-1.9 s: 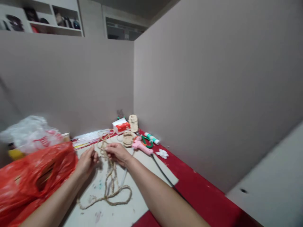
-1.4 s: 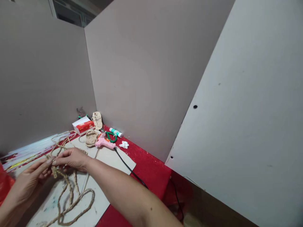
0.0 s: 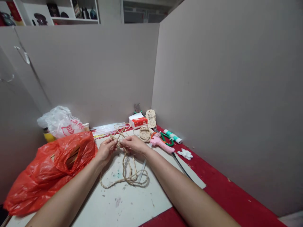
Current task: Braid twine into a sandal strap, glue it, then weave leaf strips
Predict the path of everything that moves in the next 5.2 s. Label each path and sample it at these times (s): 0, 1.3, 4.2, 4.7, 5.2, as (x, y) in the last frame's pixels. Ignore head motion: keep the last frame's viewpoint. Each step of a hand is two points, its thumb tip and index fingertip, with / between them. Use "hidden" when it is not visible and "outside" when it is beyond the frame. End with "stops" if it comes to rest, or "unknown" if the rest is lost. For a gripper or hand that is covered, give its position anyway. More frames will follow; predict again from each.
braided tan twine: (125, 158) (121, 151) (121, 151) (121, 151) (120, 148)
pink hot glue gun: (160, 144) (156, 124) hidden hidden hidden
left hand: (118, 140)/(116, 141) (115, 139)/(115, 140) (114, 137)/(114, 137) (113, 136)/(111, 138) (112, 136)/(110, 138)
right hand: (118, 141)/(122, 147) (149, 126)/(147, 129) unknown

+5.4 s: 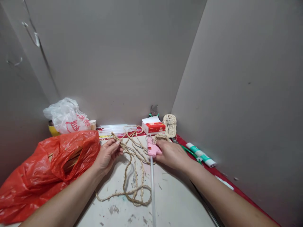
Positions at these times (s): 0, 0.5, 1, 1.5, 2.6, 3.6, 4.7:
braided tan twine: (130, 159) (134, 160) (137, 166) (141, 167) (144, 166) (141, 166) (140, 166)
pink hot glue gun: (152, 148) (159, 153) (165, 155) stops
left hand: (121, 143)/(119, 142) (126, 146)/(127, 145) (130, 148)/(130, 147) (131, 149)/(131, 148) (135, 152)/(137, 150) (138, 153)/(137, 162) (135, 150)/(136, 152)
right hand: (155, 152)/(158, 150) (157, 150)/(155, 147) (138, 162)/(141, 165) (139, 163)/(142, 166) (141, 155)/(134, 167) (140, 155)/(135, 166) (139, 162)/(143, 172)

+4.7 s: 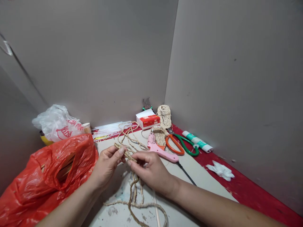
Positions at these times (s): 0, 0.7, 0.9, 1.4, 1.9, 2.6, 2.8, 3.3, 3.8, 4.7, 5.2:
braided tan twine: (132, 165) (132, 164) (133, 166) (133, 168) (134, 170) (132, 171) (132, 171) (132, 169) (134, 171) (132, 162) (130, 162)
left hand: (125, 150)/(127, 152) (130, 154)/(131, 152) (129, 154)/(130, 151) (126, 153)/(127, 150) (129, 155)/(130, 153) (127, 152)/(127, 158) (126, 152)/(127, 157) (127, 152)/(130, 156) (122, 148)/(126, 149) (120, 147)/(122, 151) (125, 152)/(123, 157)
right hand: (130, 161)/(135, 171) (131, 162)/(129, 164) (132, 161)/(130, 166) (129, 155)/(130, 168) (132, 162)/(130, 169) (131, 162)/(129, 169) (131, 162)/(131, 170) (131, 163)/(133, 171) (128, 159)/(130, 167) (131, 163)/(133, 170) (126, 169)/(126, 163)

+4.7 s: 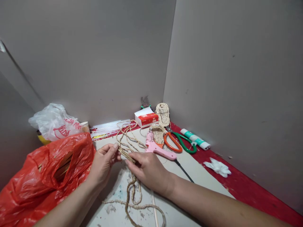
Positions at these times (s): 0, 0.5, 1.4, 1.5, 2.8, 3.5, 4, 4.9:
braided tan twine: (130, 161) (128, 160) (126, 159) (126, 159) (128, 159) (122, 159) (129, 158) (128, 160)
left hand: (118, 145)/(120, 150) (123, 150)/(121, 155) (121, 147)/(120, 152) (120, 146)/(119, 151) (119, 146)/(120, 149) (122, 147)/(123, 152) (128, 162)/(132, 156) (130, 159)/(127, 150)
right hand: (129, 162)/(131, 168) (124, 167)/(124, 161) (128, 163)/(123, 157) (126, 163)/(123, 159) (127, 160)/(128, 164) (131, 147)/(133, 158) (132, 148)/(127, 140) (159, 129)/(157, 139)

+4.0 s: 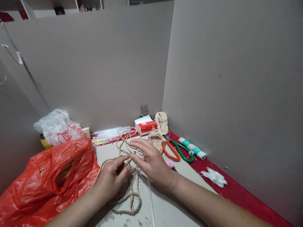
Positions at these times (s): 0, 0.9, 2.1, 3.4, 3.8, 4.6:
braided tan twine: (129, 164) (128, 167) (129, 165) (130, 157) (130, 155) (129, 158)
left hand: (128, 168)/(132, 162) (130, 165)/(127, 156) (129, 162)/(131, 161) (100, 144)/(102, 146) (120, 175)/(126, 197) (115, 155)/(115, 170)
right hand: (133, 155)/(128, 147) (157, 138)/(155, 147) (137, 166)/(133, 169) (133, 148)/(135, 154) (134, 145)/(138, 149) (129, 157)/(135, 162)

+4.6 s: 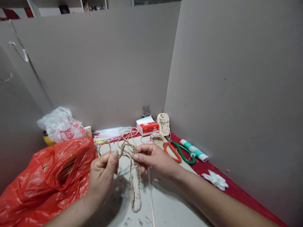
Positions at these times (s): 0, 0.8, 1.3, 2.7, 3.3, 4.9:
braided tan twine: (132, 158) (140, 149) (139, 156) (117, 193) (114, 190) (107, 183)
pink hot glue gun: (158, 159) (158, 159) (158, 159) (158, 159) (153, 156) (135, 169)
left hand: (118, 154)/(117, 169) (116, 160)/(122, 154) unknown
right hand: (131, 156)/(138, 161) (156, 132)/(156, 136) (148, 147)/(153, 152) (120, 181)/(125, 188) (163, 163)/(155, 151) (125, 178)/(121, 171)

